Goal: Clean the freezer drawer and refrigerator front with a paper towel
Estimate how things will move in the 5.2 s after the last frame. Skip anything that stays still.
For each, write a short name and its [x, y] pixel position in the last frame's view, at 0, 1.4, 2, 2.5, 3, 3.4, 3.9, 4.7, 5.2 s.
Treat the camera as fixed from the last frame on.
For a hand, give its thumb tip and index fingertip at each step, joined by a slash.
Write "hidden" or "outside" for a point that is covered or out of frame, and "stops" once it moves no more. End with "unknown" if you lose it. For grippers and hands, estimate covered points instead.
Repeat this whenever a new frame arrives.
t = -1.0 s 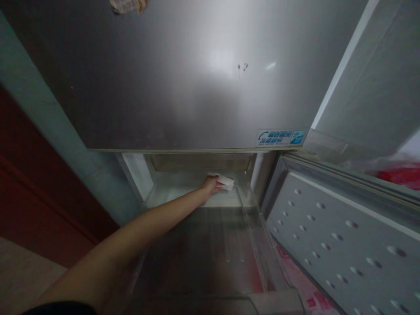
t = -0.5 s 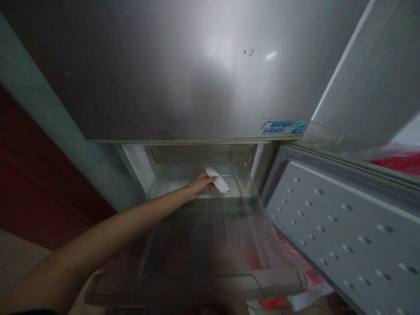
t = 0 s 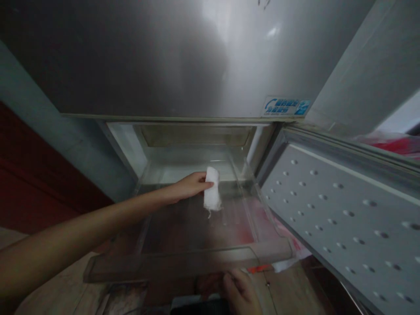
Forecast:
white paper towel: [212, 190] [255, 237] [202, 241] [157, 245] [169, 238] [159, 237] [149, 250] [136, 254] [132, 258]
left hand: [214, 185]/[218, 184] [254, 240]/[253, 250] [194, 243]/[209, 256] [144, 248]/[160, 256] [159, 231]/[165, 239] [152, 228]/[158, 223] [152, 307]/[178, 302] [156, 273]/[183, 287] [157, 271]/[185, 283]
right hand: [223, 273]/[208, 288] [232, 266]/[220, 277] [231, 266]/[222, 274] [233, 268]/[226, 278] [184, 300]/[171, 284] [172, 227]/[174, 230] [163, 244]/[160, 256] [143, 254]/[141, 263] [142, 259]/[137, 273]

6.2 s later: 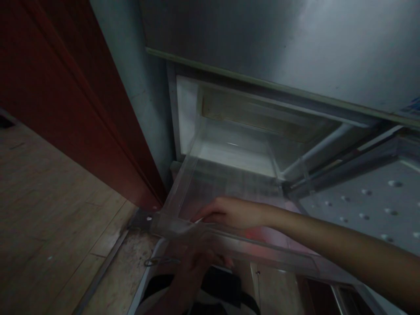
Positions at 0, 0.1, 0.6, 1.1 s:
white paper towel: [182, 227] [183, 229] [209, 224] [238, 232]
left hand: [214, 246]/[230, 270] [214, 246]/[230, 271] [214, 246]/[222, 265] [216, 245]/[222, 266]
right hand: [203, 224]/[189, 230] [203, 227]/[188, 236] [221, 228]/[207, 232] [259, 246]/[242, 253]

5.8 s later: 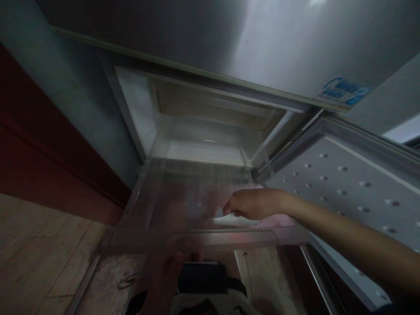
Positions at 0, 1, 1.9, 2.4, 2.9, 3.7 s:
white paper towel: [232, 220] hidden [147, 232] [217, 224] [249, 223] [141, 229]
left hand: [186, 246]/[195, 256] [187, 246]/[192, 268] [183, 247]/[195, 259] [183, 249]/[195, 265] [185, 249]/[190, 268] [182, 248]/[200, 263]

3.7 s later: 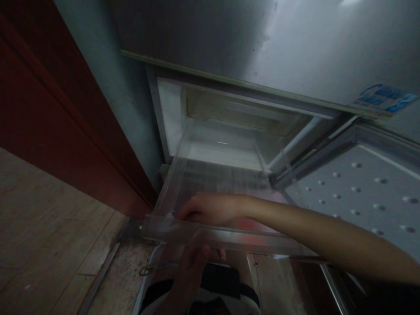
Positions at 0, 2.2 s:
white paper towel: [170, 220] [241, 225]
left hand: [207, 241]/[220, 260] [209, 243]/[210, 250]
right hand: [185, 224]/[175, 233] [254, 227]/[242, 237]

